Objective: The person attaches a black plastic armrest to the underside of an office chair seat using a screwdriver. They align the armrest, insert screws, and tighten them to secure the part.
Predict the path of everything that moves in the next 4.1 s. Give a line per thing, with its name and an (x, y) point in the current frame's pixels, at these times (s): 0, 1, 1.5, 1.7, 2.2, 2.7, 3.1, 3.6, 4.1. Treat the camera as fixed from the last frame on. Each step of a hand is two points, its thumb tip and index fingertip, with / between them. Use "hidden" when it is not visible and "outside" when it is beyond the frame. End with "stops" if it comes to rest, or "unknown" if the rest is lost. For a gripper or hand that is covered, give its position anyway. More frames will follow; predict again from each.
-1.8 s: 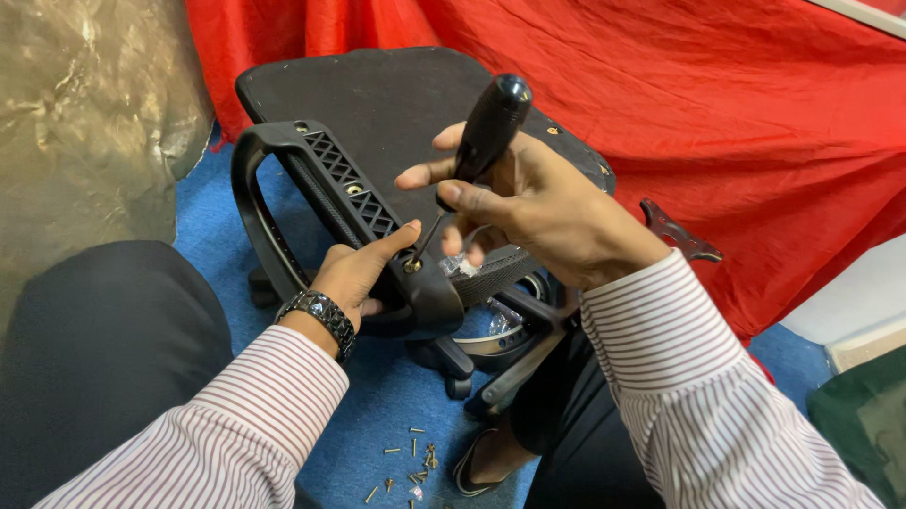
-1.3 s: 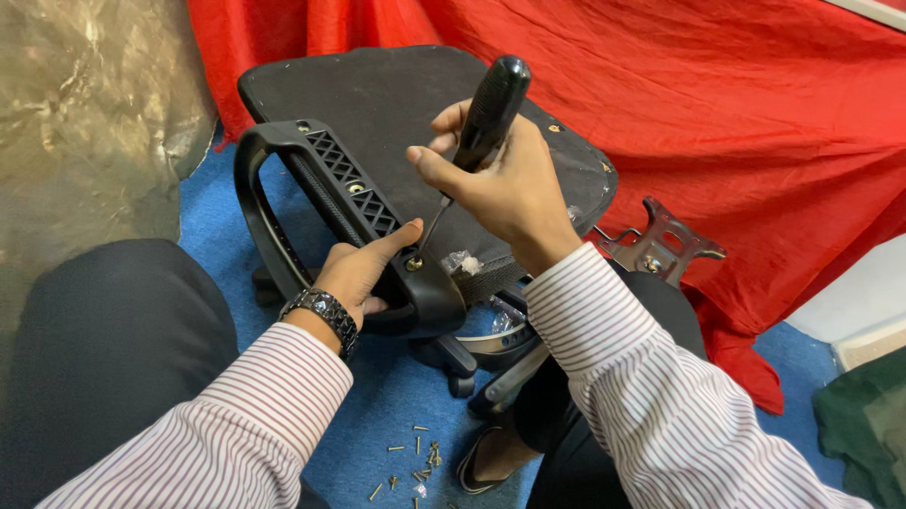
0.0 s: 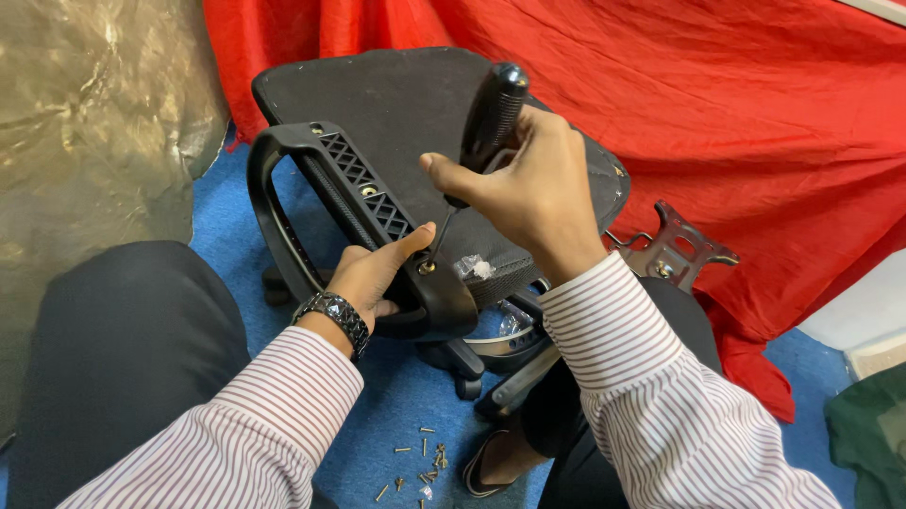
black-handled screwdriver: (477, 153) (484, 147) (505, 164) (483, 154) (458, 145) (493, 155) (474, 146) (476, 145) (468, 143)
right hand: (424, 159)/(460, 155) (463, 164)/(466, 125) (446, 176)/(456, 156) (461, 174)/(454, 149) (444, 171)/(447, 123) (430, 172)/(450, 151) (440, 168)/(481, 175) (446, 177)/(445, 158) (434, 163)/(449, 129)

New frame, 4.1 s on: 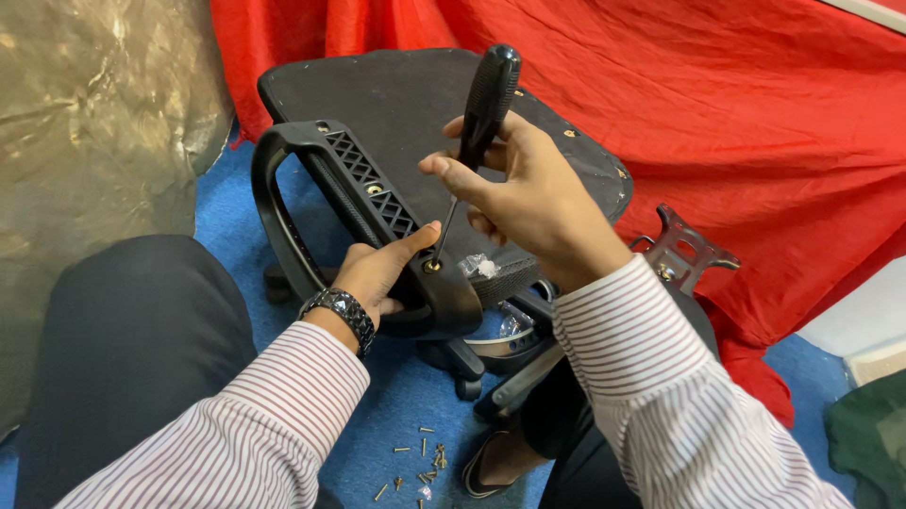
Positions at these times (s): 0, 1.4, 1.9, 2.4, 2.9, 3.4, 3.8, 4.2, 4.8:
right hand: (440, 163)/(455, 130) (456, 175)/(449, 167) (441, 163)/(470, 145) (439, 171)/(484, 185) (443, 180)/(442, 168) (427, 162)/(453, 151) (433, 168)/(447, 168) (451, 159)/(461, 137) (441, 165)/(466, 141)

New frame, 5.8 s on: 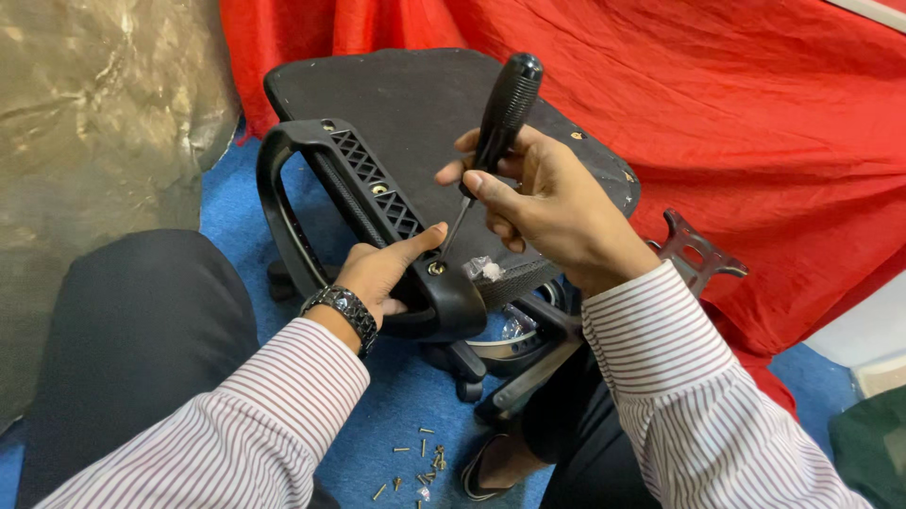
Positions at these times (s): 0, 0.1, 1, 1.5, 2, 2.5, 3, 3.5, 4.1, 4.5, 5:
black-handled screwdriver: (488, 150) (480, 149) (487, 155) (469, 155) (486, 150) (492, 151) (494, 151) (489, 153) (468, 146) (474, 156) (485, 161)
right hand: (458, 177)/(459, 153) (449, 185)/(455, 170) (441, 164)/(476, 144) (439, 180)/(468, 182) (457, 161)/(467, 151) (453, 169)/(488, 184) (462, 165)/(466, 146) (448, 166)/(491, 182) (450, 170)/(445, 147) (449, 183)/(449, 163) (463, 178)/(470, 171)

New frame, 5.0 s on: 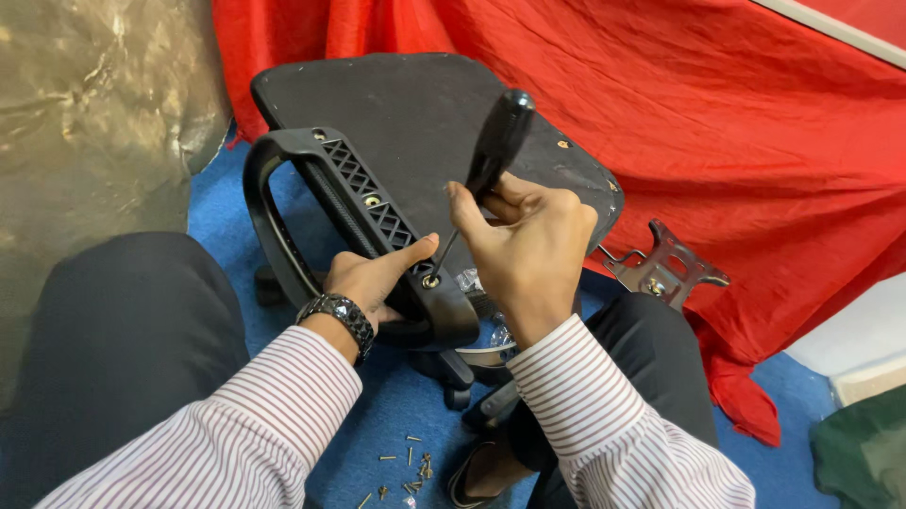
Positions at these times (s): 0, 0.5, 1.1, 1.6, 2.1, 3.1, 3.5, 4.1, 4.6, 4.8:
black-handled screwdriver: (483, 174) (571, 187) (548, 208) (535, 194) (541, 188) (433, 189) (418, 180) (410, 182) (406, 187) (406, 194)
black plastic armrest: (353, 215) (362, 212) (367, 206) (375, 226) (378, 229) (376, 232) stops
black office chair seat: (432, 151) (432, 151) (467, 169) (445, 150) (438, 162) (436, 150) (451, 171) (466, 182) stops
brass screw: (430, 280) (461, 323) stops
brass screw: hidden (524, 199) (524, 199) hidden hidden (385, 223) (393, 231) (383, 235) hidden hidden
left hand: (432, 243)/(412, 259) (449, 241)/(325, 206) (435, 249)/(332, 186) (437, 219)/(324, 219) (427, 229)/(323, 218) (444, 233)/(314, 203) (441, 244)/(315, 205) (440, 245)/(316, 186) stops
right hand: (461, 191)/(468, 184) (569, 176)/(560, 192) (514, 223)/(538, 237) (523, 203)/(535, 203) (531, 184)/(532, 176) (409, 223)/(437, 211) (404, 221)/(429, 199) (387, 230)/(423, 210) (381, 233)/(406, 208) (389, 233)/(410, 213)

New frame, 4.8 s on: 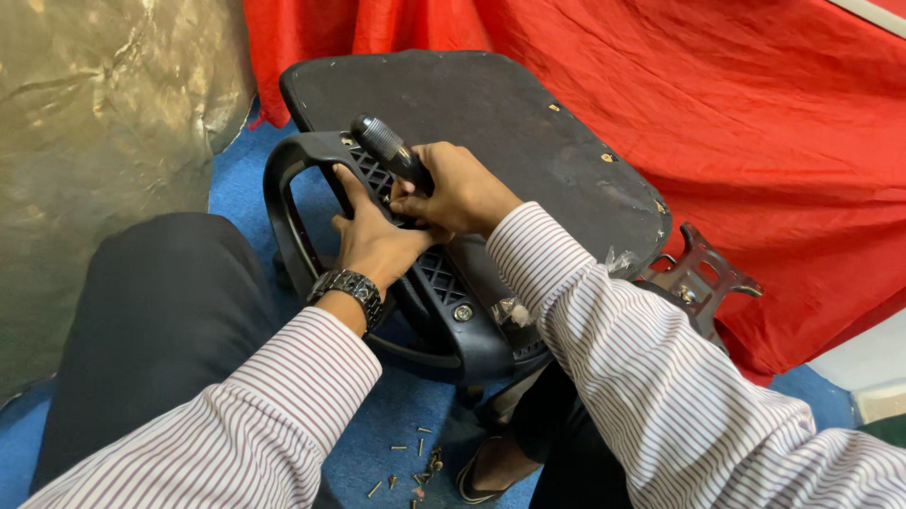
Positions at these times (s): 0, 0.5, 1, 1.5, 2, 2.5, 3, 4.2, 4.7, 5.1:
black-handled screwdriver: (415, 174) (402, 171) (449, 164) (435, 164) (446, 165) (427, 159) (488, 98) (423, 91) (418, 100) (421, 99)
black plastic armrest: (385, 218) (389, 217) (391, 221) (388, 219) (389, 220) (388, 221) (392, 229) (393, 232) (401, 234) (404, 237)
brass screw: hidden hidden (403, 190) (401, 200) (403, 211) (398, 217) (400, 215) (402, 216) (406, 220) (409, 224)
left hand: (451, 233)/(328, 166) (448, 233)/(332, 160) (453, 232)/(328, 163) (448, 233)/(330, 164) (452, 232)/(331, 164) (450, 235)/(328, 164) (416, 221)/(384, 211) (416, 219)/(393, 212) (423, 203)/(395, 199) (415, 181)/(397, 180)
right hand: (395, 214)/(418, 194) (386, 188)/(394, 179) (405, 198)/(434, 175) (403, 209)/(431, 186) (402, 210)/(435, 189) (392, 211)/(431, 188) (473, 57)/(458, 97) (394, 101)/(435, 62) (365, 105)/(424, 49) (409, 84)/(414, 40)

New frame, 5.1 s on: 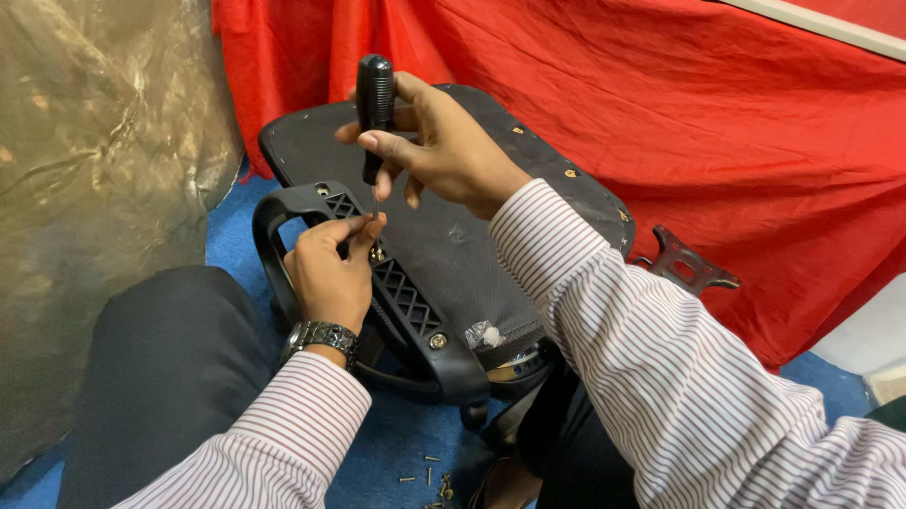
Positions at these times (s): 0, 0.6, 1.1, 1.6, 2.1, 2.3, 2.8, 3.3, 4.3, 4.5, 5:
black-handled screwdriver: (374, 144) (366, 144) (365, 141) (359, 143) (376, 143) (369, 150) (368, 146) (363, 143) (369, 150) (351, 147) (369, 145)
left hand: (382, 215)/(367, 216) (373, 212)/(375, 202) (376, 210)/(378, 200) (388, 212)/(374, 198) (384, 211)/(386, 197) (390, 207)/(379, 199) (387, 204)/(383, 196) (379, 195)/(384, 194) (385, 205)/(373, 204) (378, 205)/(375, 203) (387, 203)/(374, 195)
right hand: (359, 134)/(363, 96) (351, 139)/(355, 97) (337, 141)/(355, 90) (347, 156)/(374, 138) (356, 149)/(367, 124) (344, 164)/(384, 134) (349, 164)/(364, 131) (352, 155)/(351, 128) (341, 175)/(374, 165) (349, 168)/(355, 146) (355, 176)/(386, 157)

